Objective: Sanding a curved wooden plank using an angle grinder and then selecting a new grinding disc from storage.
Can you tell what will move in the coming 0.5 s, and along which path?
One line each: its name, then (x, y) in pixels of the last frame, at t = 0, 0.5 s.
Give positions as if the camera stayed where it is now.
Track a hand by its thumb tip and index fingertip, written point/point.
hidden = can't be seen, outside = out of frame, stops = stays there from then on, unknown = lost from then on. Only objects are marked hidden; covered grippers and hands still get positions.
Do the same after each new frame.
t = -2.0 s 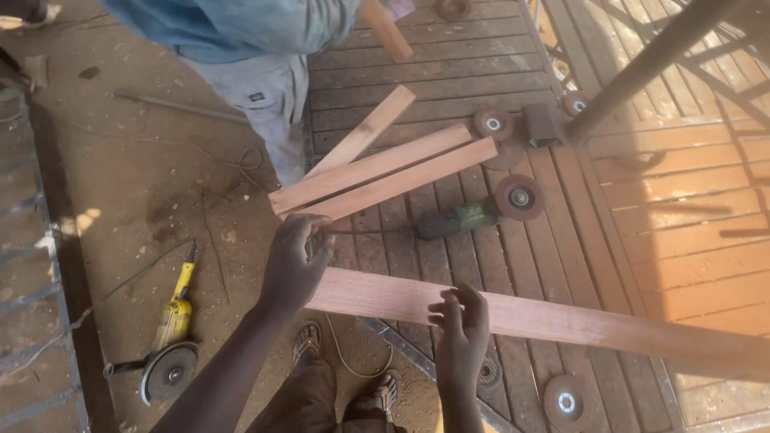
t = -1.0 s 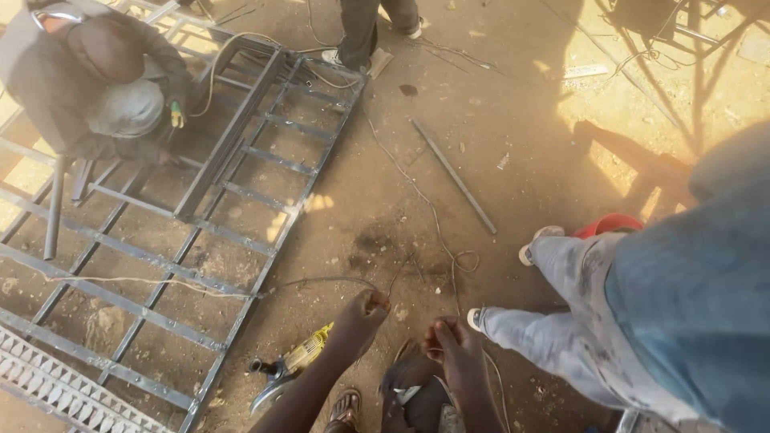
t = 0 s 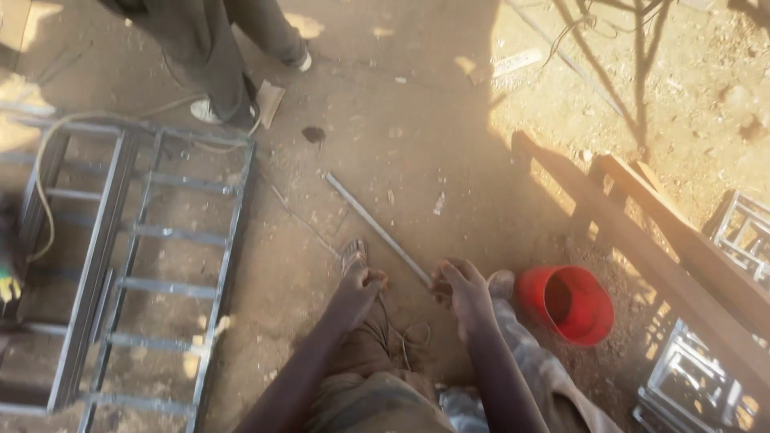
left hand: (385, 280)/(391, 275) (376, 26)/(375, 43)
right hand: (443, 263)/(439, 263) (465, 80)/(459, 85)

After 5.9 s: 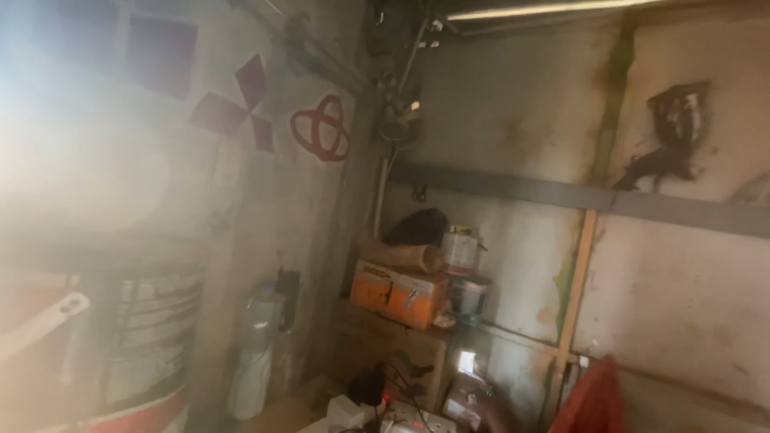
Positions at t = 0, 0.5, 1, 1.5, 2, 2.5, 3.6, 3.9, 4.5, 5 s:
brown paper bag: (403, 256) (403, 256) (324, 298) (267, 367) (314, 401) outside outside stops
stack of yellow flap discs: hidden hidden hidden hidden hidden (422, 392) outside (279, 425) outside (292, 431)
single yellow flap disc: hidden hidden hidden hidden hidden hidden hidden hidden outside (369, 409)
right hand: (449, 373)/(454, 363) (411, 263)/(421, 258) (365, 222)/(366, 230) (301, 339)/(269, 328) (295, 355)/(271, 328) (455, 384)/(448, 364) (366, 366)/(350, 364) outside/(332, 342) outside/(337, 377) outside/(388, 348)

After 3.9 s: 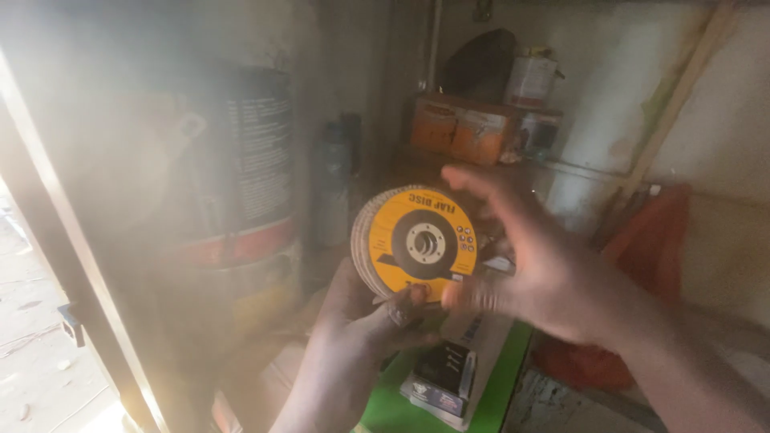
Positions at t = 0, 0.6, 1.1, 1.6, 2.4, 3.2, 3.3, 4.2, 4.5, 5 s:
brown paper bag: (259, 385) (259, 385) (259, 385) (291, 377) (334, 366) (344, 316) (351, 313) (469, 146) (468, 79) (463, 95)
stack of yellow flap discs: (415, 245) (408, 261) (416, 252) (397, 249) (443, 226) (402, 234) hidden hidden hidden hidden
single yellow flap disc: hidden (456, 262) (513, 224) (517, 296) (501, 308) stops
left hand: (422, 291)/(407, 242) (419, 302)/(422, 267) (395, 295)/(396, 263) (372, 298)/(372, 253) (379, 248)/(384, 228) (362, 242)/(377, 226) (367, 237)/(384, 223) (427, 138)/(421, 126) (398, 209)/(378, 184) (425, 267)/(421, 278)
right hand: (449, 296)/(449, 178) (463, 324)/(449, 210) (547, 280)/(506, 179) (519, 337)/(509, 258) (463, 211)/(457, 200) (405, 236)/(408, 213) (404, 241)/(403, 205) (441, 202)/(447, 196) (512, 126)/(528, 109) (494, 282)/(488, 245)

